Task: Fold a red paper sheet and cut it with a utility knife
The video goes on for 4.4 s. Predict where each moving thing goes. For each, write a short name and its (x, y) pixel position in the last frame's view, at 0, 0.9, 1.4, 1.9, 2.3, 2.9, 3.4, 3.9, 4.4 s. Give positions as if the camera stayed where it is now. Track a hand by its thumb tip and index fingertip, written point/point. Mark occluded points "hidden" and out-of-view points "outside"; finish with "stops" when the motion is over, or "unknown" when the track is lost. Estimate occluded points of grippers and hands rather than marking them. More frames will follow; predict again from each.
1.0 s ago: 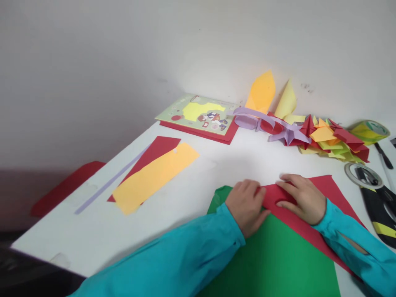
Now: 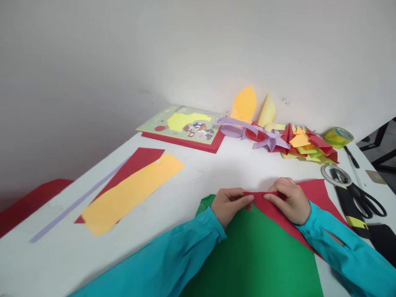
folded red paper sheet: (306, 221) (305, 219) (305, 218) (306, 219) (306, 218) (303, 215) (297, 217) (292, 213) (293, 211)
left hand: (258, 197)/(254, 201) (255, 189)/(251, 196) (253, 188)/(248, 195) (255, 191)/(252, 195) (255, 190)/(250, 197) (244, 187)/(245, 189) (264, 233)/(263, 212) (263, 232)/(261, 212) (261, 232)/(267, 210)
right hand: (265, 195)/(269, 198) (264, 193)/(267, 198) (263, 193)/(265, 198) (262, 192)/(264, 197) (263, 191)/(264, 196) (262, 192)/(262, 195) (273, 188)/(266, 182) (298, 192)/(293, 188) (296, 193)/(293, 184)

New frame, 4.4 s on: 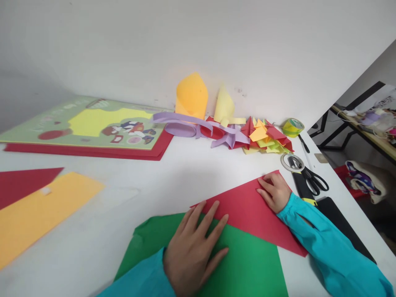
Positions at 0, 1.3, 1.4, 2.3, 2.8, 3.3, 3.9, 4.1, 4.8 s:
left hand: (224, 244)/(229, 216) (220, 255)/(225, 219) (221, 255)/(225, 219) (225, 255)/(224, 219) (222, 256)/(224, 218) (217, 246)/(204, 213) (216, 244)/(203, 212) (220, 246)/(208, 213) (225, 255)/(218, 217)

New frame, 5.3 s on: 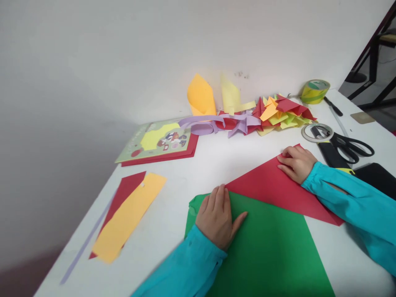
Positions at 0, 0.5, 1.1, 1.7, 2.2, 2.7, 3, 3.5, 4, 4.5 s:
left hand: (246, 210)/(229, 189) (258, 227)/(250, 196) (241, 209)/(233, 191) (235, 203)/(223, 188) (240, 205)/(222, 185) (252, 221)/(241, 193) (256, 225)/(247, 194) (283, 246)/(270, 209) (264, 225)/(252, 198) (242, 210)/(228, 189)

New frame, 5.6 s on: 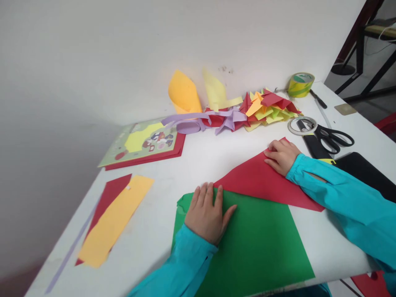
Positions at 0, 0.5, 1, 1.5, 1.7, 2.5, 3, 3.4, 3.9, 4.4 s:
left hand: (234, 205)/(222, 186) (244, 212)/(238, 186) (246, 215)/(242, 187) (256, 229)/(250, 190) (264, 236)/(256, 195) (248, 222)/(246, 190) (240, 206)/(232, 184) (271, 238)/(263, 200) (242, 206)/(235, 182) (287, 243)/(274, 202)

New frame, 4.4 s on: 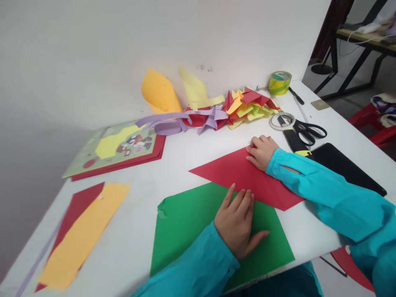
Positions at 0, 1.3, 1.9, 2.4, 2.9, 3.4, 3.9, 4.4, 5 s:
left hand: (269, 233)/(257, 196) (247, 220)/(242, 188) (202, 187)/(195, 173) (209, 192)/(202, 175) (231, 208)/(224, 184) (256, 223)/(248, 192) (281, 248)/(271, 206) (296, 268)/(290, 224) (289, 261)/(288, 223)

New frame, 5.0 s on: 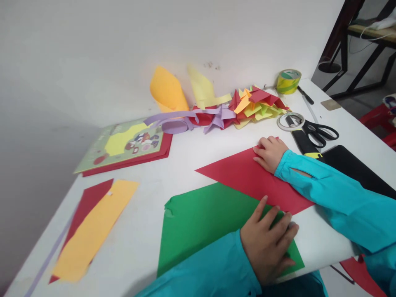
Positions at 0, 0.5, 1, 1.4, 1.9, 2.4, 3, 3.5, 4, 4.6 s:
left hand: (299, 267)/(298, 227) (288, 256)/(285, 219) (273, 244)/(274, 214) (263, 236)/(265, 207) (252, 224)/(255, 200) (239, 214)/(244, 194) (232, 207)/(239, 191) (228, 204)/(238, 190) (223, 199)/(231, 187) (220, 197)/(230, 187)

